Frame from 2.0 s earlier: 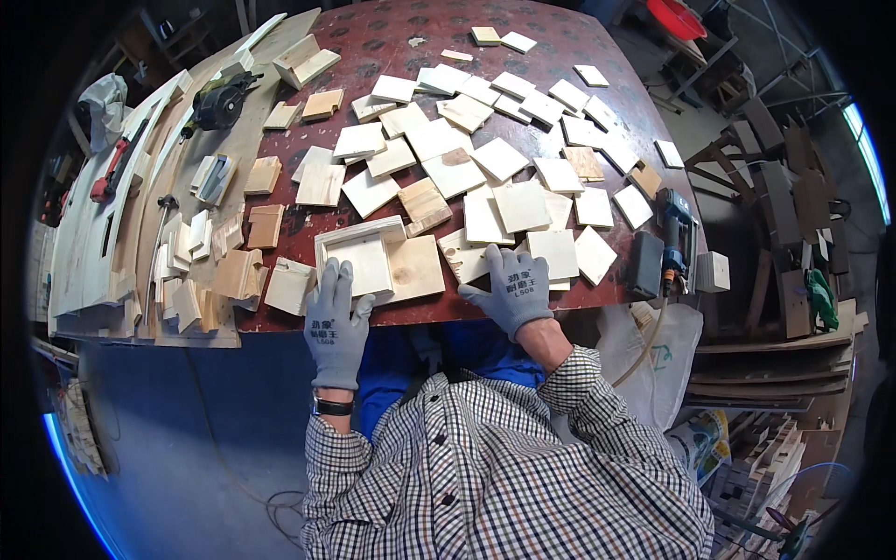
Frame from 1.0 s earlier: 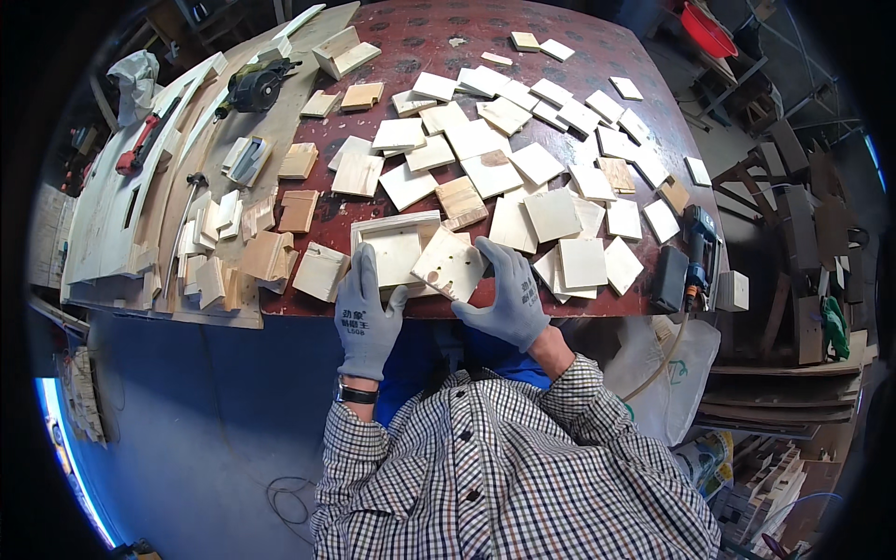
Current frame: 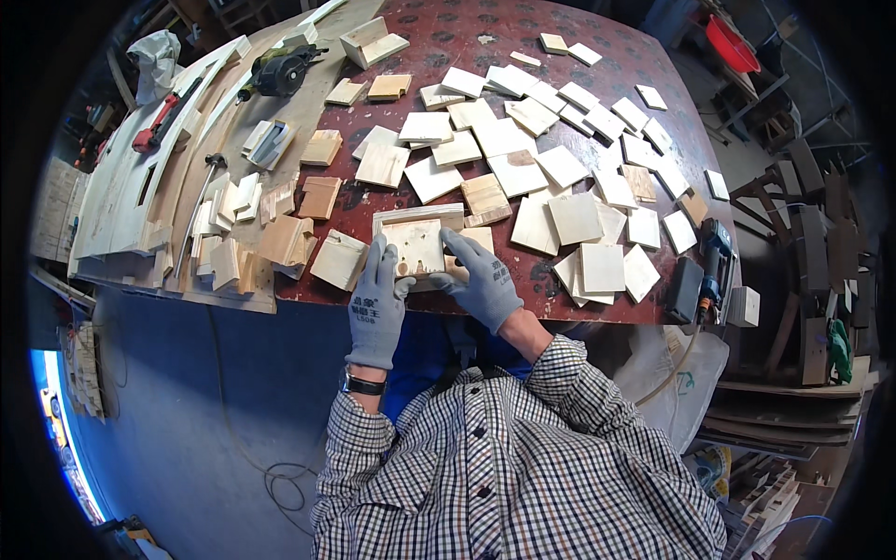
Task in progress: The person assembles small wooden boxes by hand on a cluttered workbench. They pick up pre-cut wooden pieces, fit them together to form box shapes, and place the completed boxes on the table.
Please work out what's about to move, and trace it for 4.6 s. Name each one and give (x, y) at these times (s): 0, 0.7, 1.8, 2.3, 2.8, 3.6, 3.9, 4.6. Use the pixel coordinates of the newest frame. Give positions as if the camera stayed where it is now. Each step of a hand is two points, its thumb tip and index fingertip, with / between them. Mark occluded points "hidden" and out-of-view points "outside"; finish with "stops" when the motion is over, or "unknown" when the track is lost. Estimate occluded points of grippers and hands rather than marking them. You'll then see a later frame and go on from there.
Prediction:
left hand: (404, 279)/(391, 245) (391, 287)/(390, 244) (403, 278)/(382, 238) (398, 286)/(383, 241) (398, 285)/(385, 241) (400, 285)/(389, 240) (401, 286)/(390, 239) (401, 287)/(367, 236)

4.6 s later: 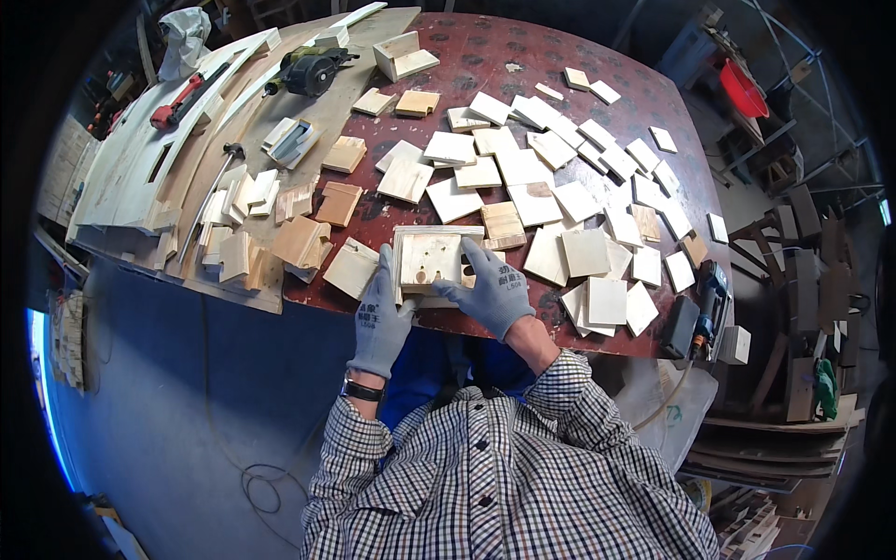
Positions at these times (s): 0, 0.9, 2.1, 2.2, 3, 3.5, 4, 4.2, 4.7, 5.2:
wooden corner jig with base board: (459, 255) (465, 270) (463, 257) (465, 256) (445, 272) stops
knotty wooden square with dark holes: (431, 262) (537, 285) (537, 304) stops
stack of pale wooden squares: (424, 290) (431, 268) (426, 264) (428, 262) (480, 274) (465, 318) (432, 329) (431, 320) (442, 324) (443, 318)
left hand: (411, 302)/(384, 249) (410, 299)/(407, 262) (423, 295)/(411, 254) (424, 293)/(413, 254) (415, 309)/(383, 271) (440, 324)/(449, 318) (405, 341)/(417, 334) (410, 340)/(420, 328) (411, 344)/(431, 326) (421, 344)/(439, 325)
right hand: (438, 288)/(467, 242) (549, 302)/(555, 292) (435, 277)/(458, 275) (437, 275)/(458, 273) (502, 280)/(490, 262) (495, 280)/(494, 266) (489, 285)/(481, 281) (481, 300)/(472, 292) (469, 348)/(472, 308) (477, 336)/(480, 307)

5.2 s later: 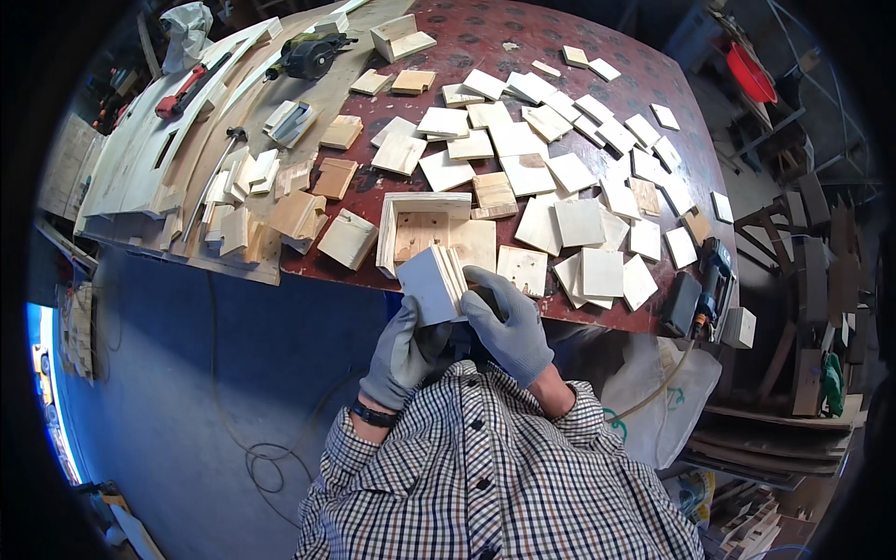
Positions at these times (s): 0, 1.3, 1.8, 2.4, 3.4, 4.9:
wooden corner jig with base board: (437, 231) (450, 219) (450, 214) (450, 213) (446, 208) (445, 216)
stack of pale wooden squares: (433, 284) (424, 239) (421, 232) (419, 231) (415, 227) (415, 223)
left hand: (412, 311)/(431, 294) (416, 283)/(391, 212) (413, 272)/(396, 220) (400, 266)/(389, 208) (413, 251)/(398, 220) (393, 236)/(370, 214)
right hand: (464, 300)/(469, 273) (431, 277)/(457, 225) (430, 265)/(439, 223) (424, 272)/(454, 211) (433, 248)/(440, 206) (425, 246)/(447, 199)

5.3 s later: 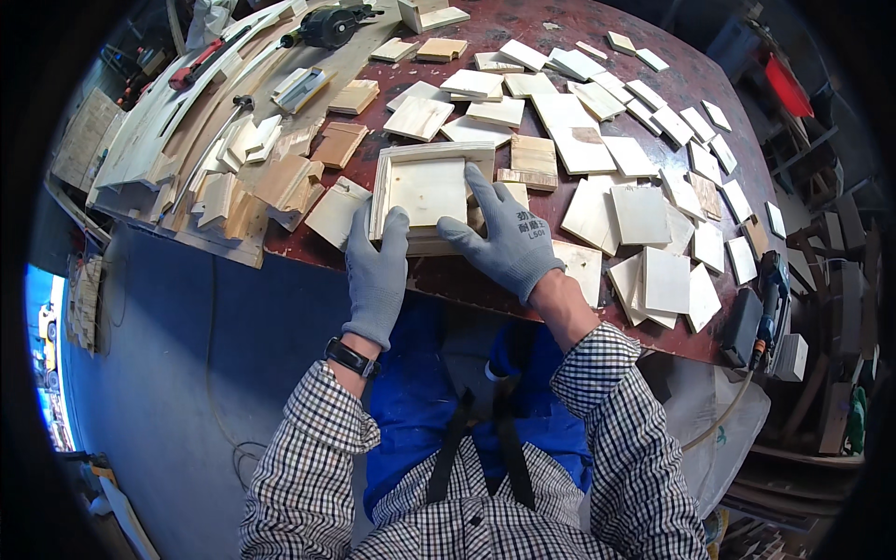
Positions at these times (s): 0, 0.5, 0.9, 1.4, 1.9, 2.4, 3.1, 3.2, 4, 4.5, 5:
wooden corner jig with base board: (469, 189) (469, 192) (476, 206) (478, 200) (479, 207) (477, 206) (469, 207) (468, 206) (479, 207) (477, 205) (413, 155)
plain pale wooden square: (665, 280) (665, 280) (665, 280) (665, 280) (665, 280) (665, 280) (660, 279) (662, 279) (660, 290) (668, 297) (475, 196)
left hand: (396, 210)/(392, 205) (390, 216)/(386, 206) (392, 216)/(386, 204) (403, 221)/(390, 209) (390, 216)/(386, 206) (386, 214)/(382, 205) (376, 215)/(369, 202) (375, 215)/(370, 204) (387, 214)/(381, 204) (395, 211)/(394, 206) (394, 210)/(393, 205)
right hand: (439, 228)/(474, 169) (437, 232)/(472, 174) (515, 199)/(515, 183) (530, 239)/(533, 206) (654, 255)/(662, 228) (557, 317)/(579, 253) (635, 297)/(683, 274) (645, 292)/(691, 272) (628, 308)/(681, 285) (647, 318)/(686, 283) (500, 245)/(482, 174)

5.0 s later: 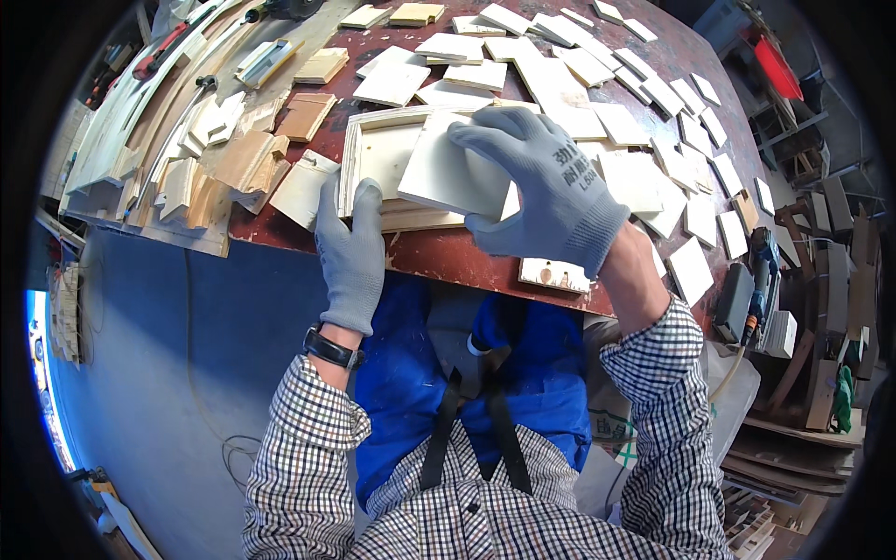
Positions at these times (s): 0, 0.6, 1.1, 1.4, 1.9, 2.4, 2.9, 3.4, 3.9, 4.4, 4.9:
wooden corner jig with base board: (385, 123) (416, 215) (428, 213) (413, 218) (415, 214) (414, 217) (417, 218) (424, 215) (418, 216) (445, 210) (459, 185)
plain pale wooden square: (456, 165) (452, 156) (454, 147) (408, 153) (406, 147) (401, 152) (397, 153) (407, 153) (402, 153) (400, 130) (424, 85)
left hand: (365, 184)/(364, 179) (375, 183)/(370, 181) (376, 185)/(363, 174) (376, 186)/(371, 179) (364, 168)/(375, 171) (346, 180)/(361, 170) (360, 166)/(366, 170) (381, 193)/(365, 174) (365, 202)/(370, 165) (379, 190)/(364, 178) (380, 189)/(371, 181)
right hand: (484, 218)/(464, 141) (489, 194)/(443, 136) (487, 193)/(441, 133) (440, 201)/(403, 141) (433, 195)/(405, 139) (428, 195)/(407, 146) (430, 188)/(396, 136) (434, 195)/(407, 141) (425, 201)/(402, 132) (411, 159)/(417, 109) (458, 89)/(448, 110)

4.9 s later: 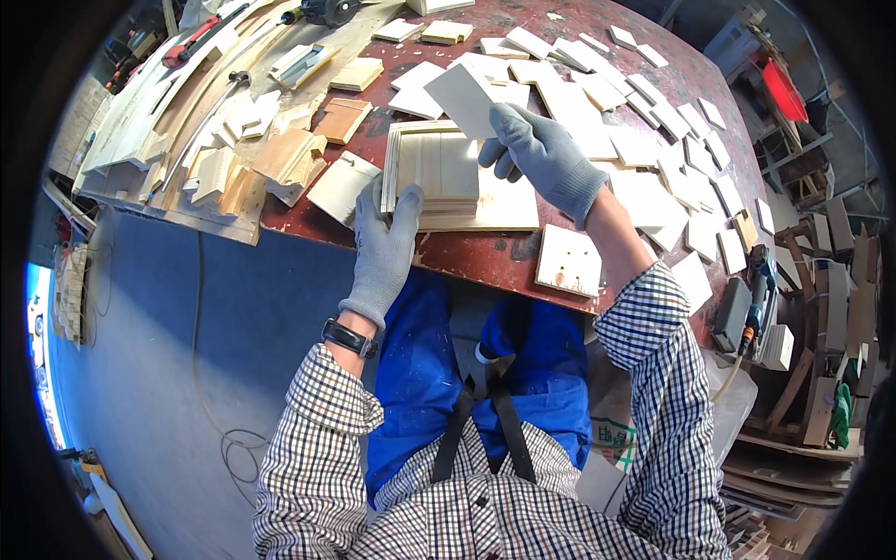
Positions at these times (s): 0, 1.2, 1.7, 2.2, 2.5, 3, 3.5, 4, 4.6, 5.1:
wooden corner jig with base board: (486, 193) (456, 214) (468, 210) (477, 208) (502, 179) (480, 179) (477, 176) (455, 186) (455, 205) (500, 203)
plain pale wooden square: (463, 101) (464, 140) (462, 149) (456, 155) (630, 175) (673, 331) (668, 275) (650, 265) stops
left hand: (415, 191)/(405, 184) (418, 192)/(401, 182) (444, 201)/(401, 174) (442, 201)/(401, 175) (445, 201)/(406, 175) (419, 203)/(394, 182) (410, 212)/(392, 183) (393, 214)/(371, 189) (398, 236)/(367, 204) (445, 256)/(412, 213)
right hand: (493, 107)/(480, 125) (481, 183)/(480, 134) (478, 181)/(482, 135) (497, 180)/(478, 137) (646, 220)/(648, 179) (674, 357)/(688, 331) (657, 311)/(671, 280) (639, 306)/(672, 268) (657, 289)/(676, 277) (641, 305)/(681, 286)

